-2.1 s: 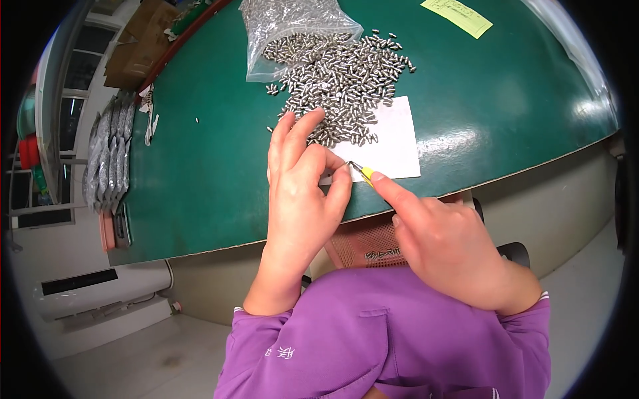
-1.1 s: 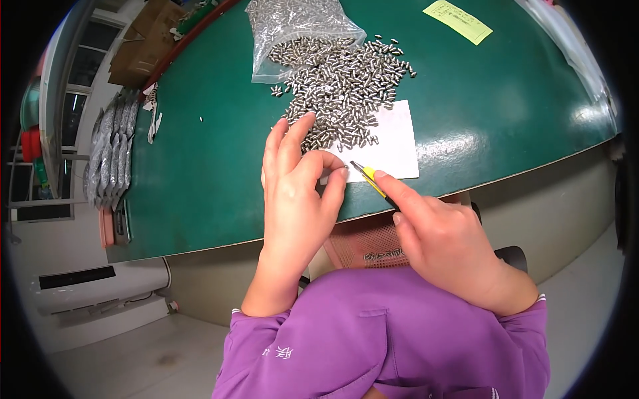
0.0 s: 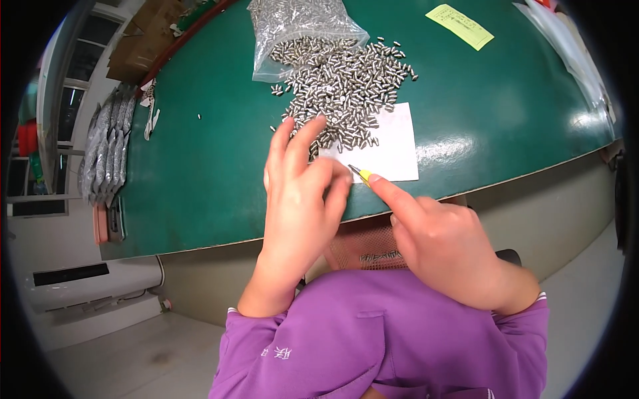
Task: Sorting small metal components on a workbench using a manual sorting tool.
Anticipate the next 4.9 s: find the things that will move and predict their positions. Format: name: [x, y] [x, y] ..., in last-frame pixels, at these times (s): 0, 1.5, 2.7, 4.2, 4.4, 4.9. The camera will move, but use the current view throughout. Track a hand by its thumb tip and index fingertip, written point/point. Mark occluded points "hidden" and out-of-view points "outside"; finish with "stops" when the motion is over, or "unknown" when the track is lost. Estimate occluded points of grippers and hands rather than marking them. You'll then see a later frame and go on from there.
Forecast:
yellow utility knife: [368, 180] [392, 202] [373, 190] [376, 198] [373, 198] [371, 193]
small metal pin: hidden [342, 163] [342, 163] [346, 180] stops
right hand: [404, 224]/[375, 182] [409, 226]/[392, 183] [414, 228]/[379, 189] [414, 236]/[380, 193] [411, 236]/[377, 192] [418, 234]/[379, 191]

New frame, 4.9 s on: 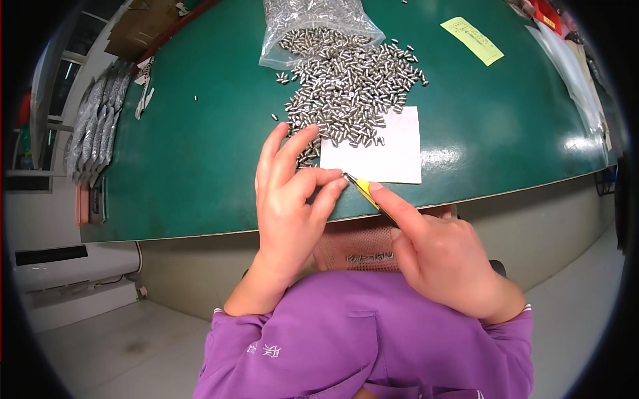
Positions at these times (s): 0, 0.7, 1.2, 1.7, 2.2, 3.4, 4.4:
yellow utility knife: [368, 193] [394, 200] [391, 199] [392, 198] [397, 197] [379, 199] [368, 195]
left hand: [336, 185]/[331, 180] [313, 166]/[303, 144] [328, 159]/[330, 133] [323, 155]/[322, 134] [314, 168]/[317, 155] [330, 179]/[330, 164] [330, 175]/[325, 171]
right hand: [411, 238]/[378, 192] [407, 230]/[394, 182] [405, 230]/[392, 181] [406, 228]/[394, 179] [408, 229]/[397, 179] [409, 238]/[384, 192] [400, 235]/[373, 186]

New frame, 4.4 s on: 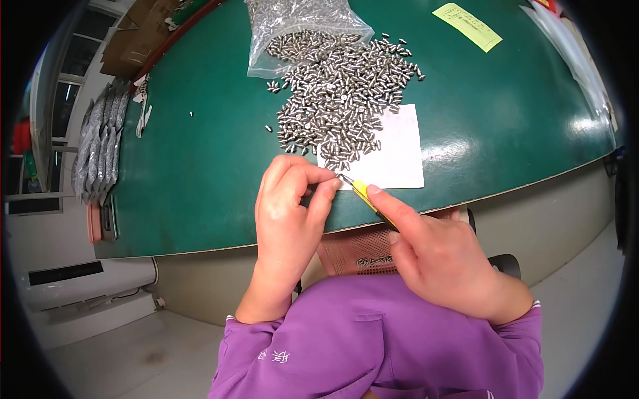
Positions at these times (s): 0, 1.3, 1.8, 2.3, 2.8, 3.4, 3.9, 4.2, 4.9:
yellow utility knife: [370, 200] [367, 203] [358, 196] [375, 199] [372, 198] [363, 188] [375, 198] stops
small metal pin: [340, 178] [360, 223] [360, 223] [360, 223] hidden hidden hidden hidden hidden
left hand: [331, 182]/[325, 178] [328, 183]/[320, 186] [330, 186]/[320, 188] [329, 173]/[322, 171] [328, 177]/[325, 178] [331, 179]/[325, 182] [322, 168]/[315, 163] [318, 176]/[317, 173] [327, 181]/[320, 179]

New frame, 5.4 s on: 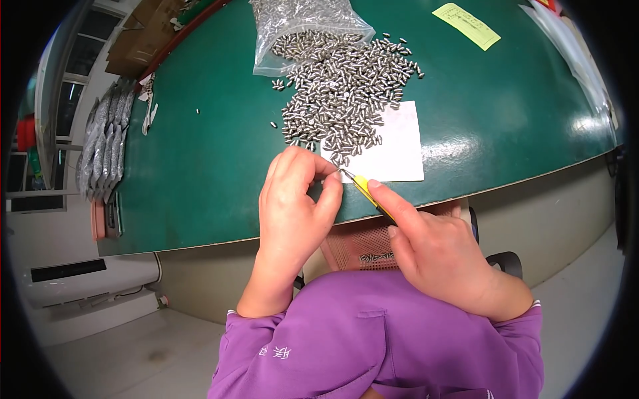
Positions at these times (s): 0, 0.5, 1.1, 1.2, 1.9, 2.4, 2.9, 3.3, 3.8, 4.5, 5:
yellow utility knife: [369, 194] [374, 193] [372, 196] [370, 196] [383, 200] [385, 198] [379, 191] [373, 184] [384, 190] [376, 190] [390, 197]
small metal pin: [339, 171] [351, 193] hidden hidden hidden hidden hidden hidden hidden hidden hidden
small metal pin: hidden hidden [339, 174] [339, 174] [354, 201] hidden hidden hidden hidden hidden hidden
left hand: [334, 177]/[326, 177] [341, 191]/[334, 187] [330, 177]/[325, 174] [330, 177]/[325, 175] [339, 194]/[336, 191] [334, 168]/[335, 163] [339, 175]/[334, 174] [340, 176]/[332, 177] [334, 166]/[328, 164] [340, 174]/[332, 176] [329, 166]/[323, 164]
right hand: [403, 235]/[376, 188] [403, 231]/[380, 184] [398, 233]/[378, 184] [402, 236]/[375, 187] [410, 233]/[388, 187] [410, 233]/[391, 185] [412, 231]/[386, 183] [415, 228]/[381, 183] [414, 226]/[389, 179] [410, 228]/[381, 182] [412, 225]/[388, 178]

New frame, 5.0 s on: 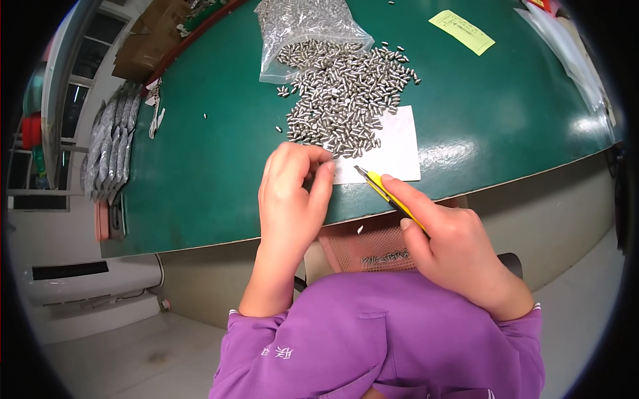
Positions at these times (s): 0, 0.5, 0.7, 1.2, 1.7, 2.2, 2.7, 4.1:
yellow utility knife: [389, 197] [381, 190] [377, 190] [368, 191] [362, 183] [389, 187] [380, 189] [381, 192]
small metal pin: hidden hidden hidden hidden hidden [350, 154] [352, 167] hidden
left hand: [332, 168]/[327, 166] [337, 178]/[333, 172] [332, 174]/[328, 170] [333, 177]/[329, 175] [336, 180]/[330, 180] [341, 161]/[338, 159] [346, 173]/[338, 175] [332, 175]/[335, 167]
right hand: [411, 223]/[388, 178] [409, 224]/[383, 179] [407, 224]/[381, 180] [404, 230]/[376, 186] [404, 225]/[373, 181] [414, 222]/[393, 175] [412, 226]/[385, 181] [411, 225]/[386, 181]

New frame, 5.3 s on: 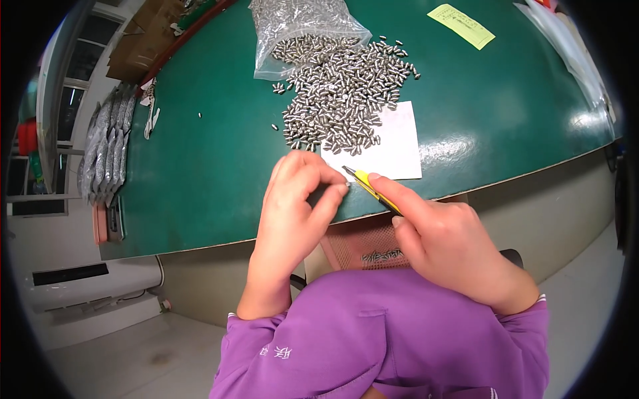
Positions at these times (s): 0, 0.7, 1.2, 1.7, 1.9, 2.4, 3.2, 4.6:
yellow utility knife: [371, 188] [376, 189] [371, 190] [388, 195] [397, 189] [387, 186] [385, 182] [374, 183]
small metal pin: hidden [342, 174] [342, 169] [351, 187] [375, 186] [375, 186] hidden hidden
left hand: [338, 186]/[333, 182] [331, 174]/[332, 170] [331, 173]/[325, 147] [341, 188]/[337, 161] [347, 167]/[340, 157] [347, 168]/[341, 168] [349, 179]/[344, 179] [342, 172]/[334, 173]
right hand: [407, 224]/[376, 181] [408, 225]/[380, 181] [404, 228]/[376, 181] [413, 222]/[387, 178] [417, 219]/[400, 173] [414, 223]/[390, 177] [413, 219]/[390, 175] [416, 220]/[383, 177]

